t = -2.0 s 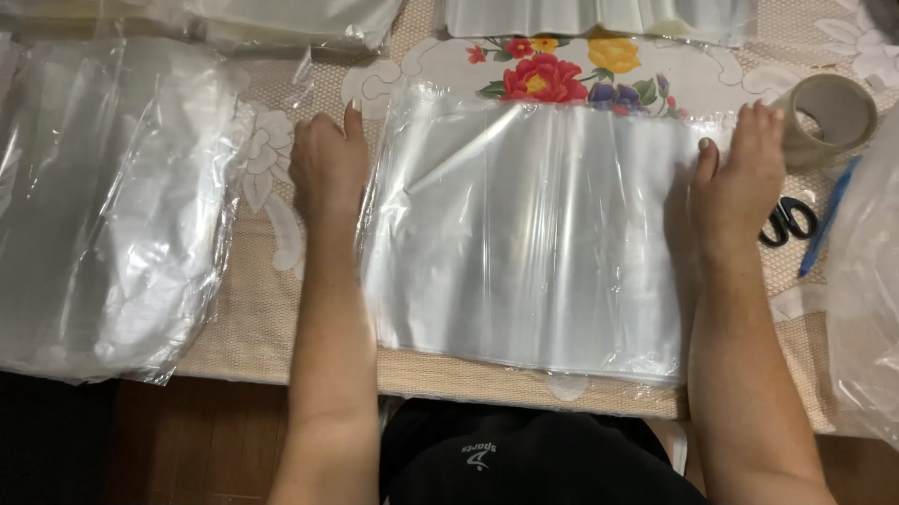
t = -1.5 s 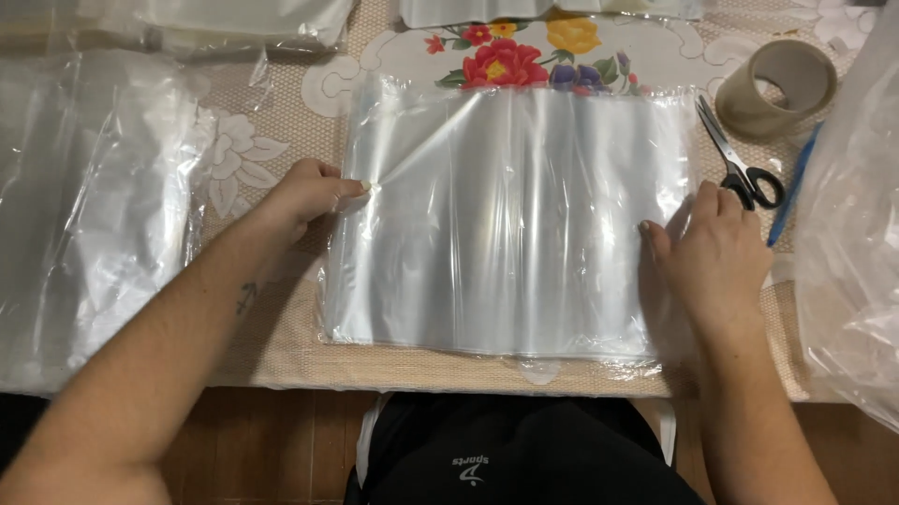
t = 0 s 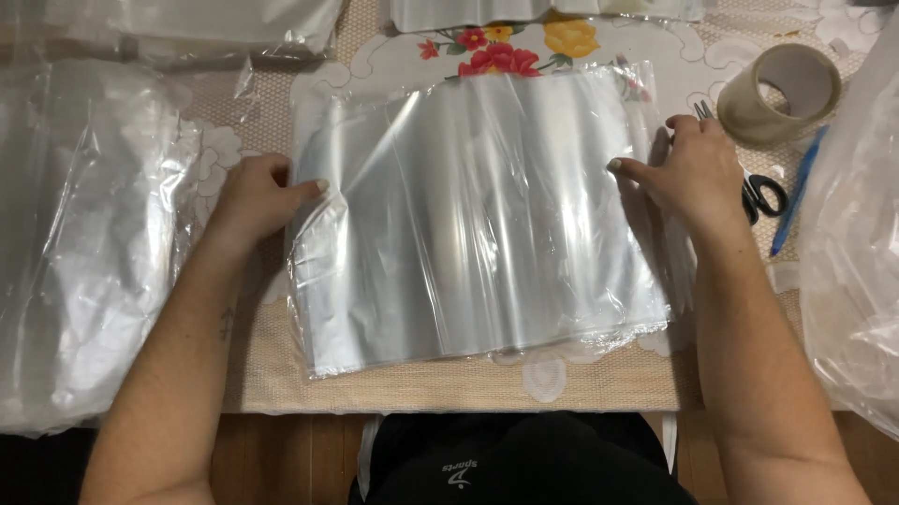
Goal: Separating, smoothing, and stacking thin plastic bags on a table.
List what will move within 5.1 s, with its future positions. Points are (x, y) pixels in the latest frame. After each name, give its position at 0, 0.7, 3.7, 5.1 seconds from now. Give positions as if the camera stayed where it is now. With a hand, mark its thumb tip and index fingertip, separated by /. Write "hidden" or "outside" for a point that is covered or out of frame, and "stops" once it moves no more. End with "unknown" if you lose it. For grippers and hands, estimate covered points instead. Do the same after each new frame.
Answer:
creased bundle of large clear plastic bags: (506, 11) outside (515, 204) (481, 216)
left hand: (322, 186)/(303, 196) (542, 23)/outside (293, 77)/(219, 16) (518, 204)/(479, 140)
right hand: (612, 162)/(673, 125) (618, 26)/outside outside (539, 95)/(545, 110)

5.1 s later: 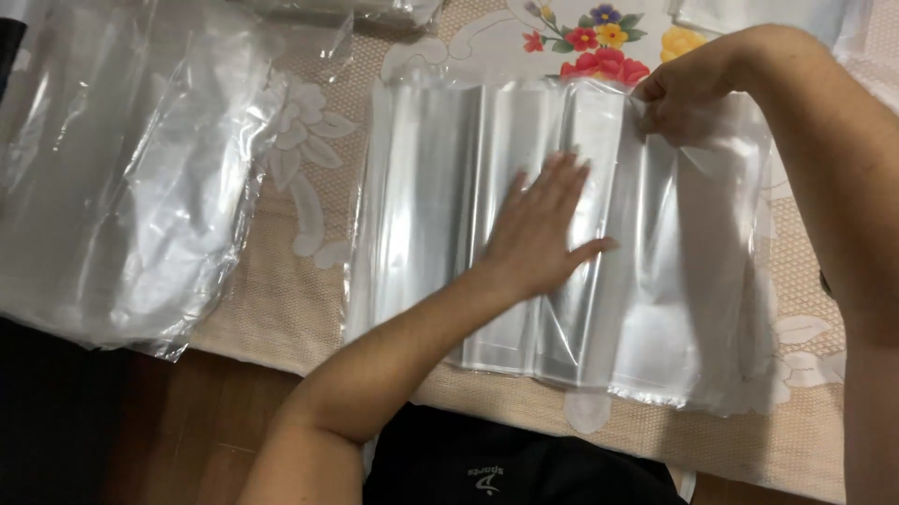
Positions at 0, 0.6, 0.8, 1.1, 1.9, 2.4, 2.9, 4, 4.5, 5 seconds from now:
creased bundle of large clear plastic bags: (562, 238) (550, 237) (555, 238) (548, 238) (546, 228) (540, 227) (554, 228) stops
bundle of small clear plastic bags: (766, 17) (766, 17) (766, 17) (766, 17) (766, 17) (766, 17) (766, 17) (766, 17) (775, 20) (789, 25)
left hand: (616, 239)/(586, 162) (311, 288)/(347, 182) (570, 237)/(565, 173) (581, 213)/(571, 148) (567, 193)/(533, 127) (299, 186)/(272, 149) (555, 320)/(536, 246) outside unknown
right hand: (656, 125)/(658, 142) (648, 117)/(652, 130) (649, 116)/(646, 119) (573, 118)/(569, 80) (660, 156)/(705, 109) (662, 158)/(718, 109) (524, 227)/(500, 188) (861, 32)/outside unknown

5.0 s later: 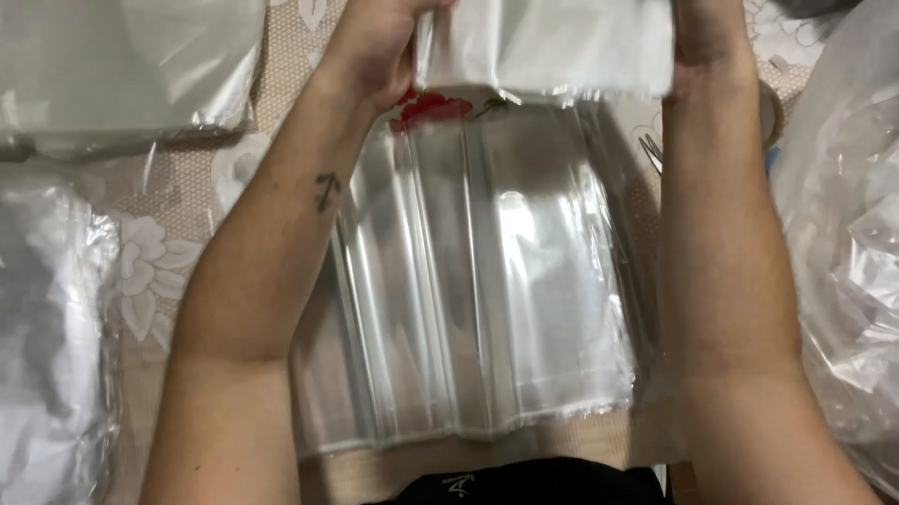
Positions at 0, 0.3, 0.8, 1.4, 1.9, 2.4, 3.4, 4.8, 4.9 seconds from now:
creased bundle of large clear plastic bags: (449, 274) (449, 274) (449, 274) (449, 274) (449, 274) (449, 274) (449, 274) (433, 283) (438, 290)
bundle of small clear plastic bags: (545, 45) (560, 226) (549, 292) (521, 44) (436, 36) (385, 32) stops
left hand: (454, 13)/outside (484, 307)/(483, 240) (504, 360)/(464, 301) (432, 73)/(426, 38) unknown
right hand: outside (618, 215)/(615, 179) (586, 264)/(591, 246) outside unknown

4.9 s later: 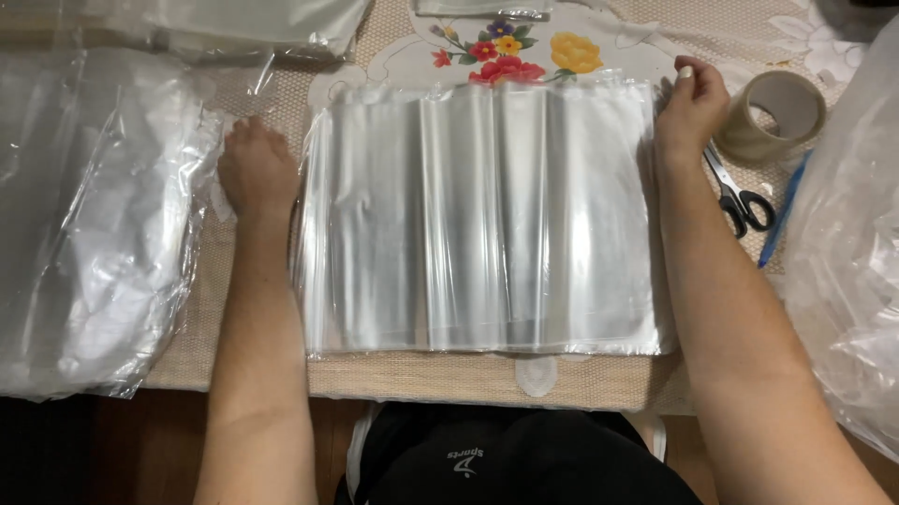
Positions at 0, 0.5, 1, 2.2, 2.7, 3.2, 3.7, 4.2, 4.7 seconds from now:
creased bundle of large clear plastic bags: (485, 217) (485, 217) (485, 217) (486, 215) (490, 217) (494, 218) (479, 220) (445, 211) (446, 211)
left hand: (268, 130)/(255, 115) (430, 32)/outside (482, 114)/(490, 91) (334, 118)/(302, 94) (295, 189)/(287, 204) (362, 230)/(333, 218) (355, 226)/(335, 199) (285, 195)/(249, 145) (578, 340)/(579, 274)
right hand: (687, 70)/(678, 58) outside/(483, 19) (486, 115)/(473, 84) (612, 80)/(686, 55) (652, 177)/(689, 136) (620, 204)/(673, 193) (594, 212)/(633, 193) (596, 202)/(616, 178) (640, 226)/(654, 183)

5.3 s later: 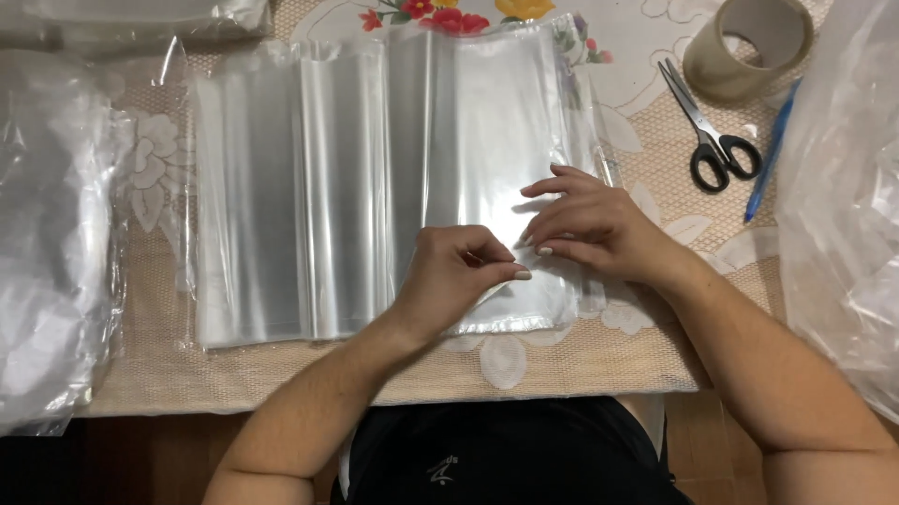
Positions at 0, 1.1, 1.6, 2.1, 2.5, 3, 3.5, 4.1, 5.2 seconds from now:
left hand: (524, 273)/(520, 266) (494, 253)/(518, 233) (519, 297)/(516, 261) (495, 277)/(514, 268) (497, 258)/(497, 250) (496, 248)/(516, 214) (517, 309)/(501, 265) (496, 279)/(508, 270) (489, 280)/(490, 271)
right hand: (532, 251)/(526, 239) (540, 299)/(516, 272) (530, 271)/(519, 272) (526, 254)/(523, 248) (530, 232)/(535, 219) (540, 292)/(527, 279) (531, 258)/(526, 261) (530, 302)/(511, 271) (529, 254)/(518, 235)

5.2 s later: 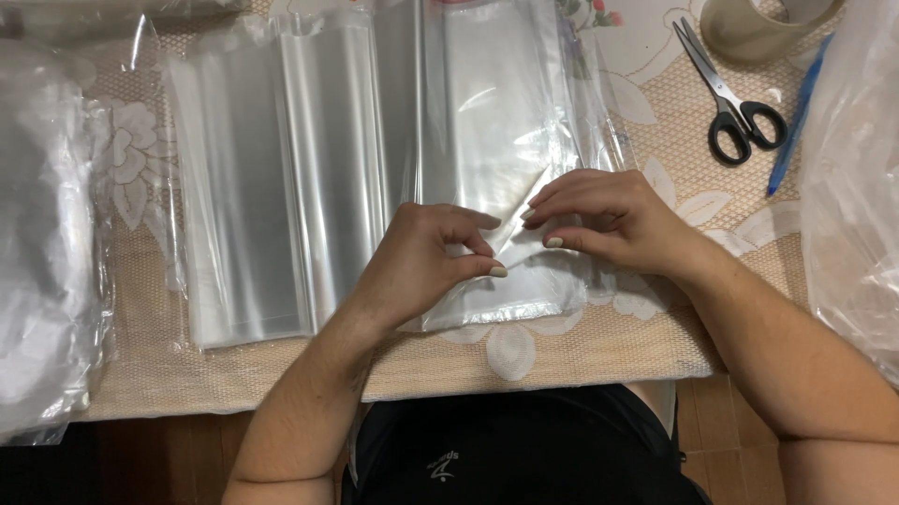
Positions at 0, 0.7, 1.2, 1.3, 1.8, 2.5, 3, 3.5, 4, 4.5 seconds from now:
left hand: (494, 268)/(495, 257) (511, 233)/(481, 243) (522, 252)/(497, 260) (518, 253)/(499, 253) (523, 264)/(560, 248) (441, 289)/(417, 193) (380, 280)/(326, 226) (517, 345)/(492, 255) (472, 272)/(497, 233) (421, 220)/(415, 214)
right hand: (536, 237)/(524, 217) (500, 224)/(532, 199) (516, 191)/(507, 183) (526, 173)/(498, 170) (526, 129)/(530, 130) (506, 125)/(504, 122) (508, 135)/(509, 130) (511, 130)/(508, 124) (518, 117)/(517, 114) (503, 148)/(513, 108)

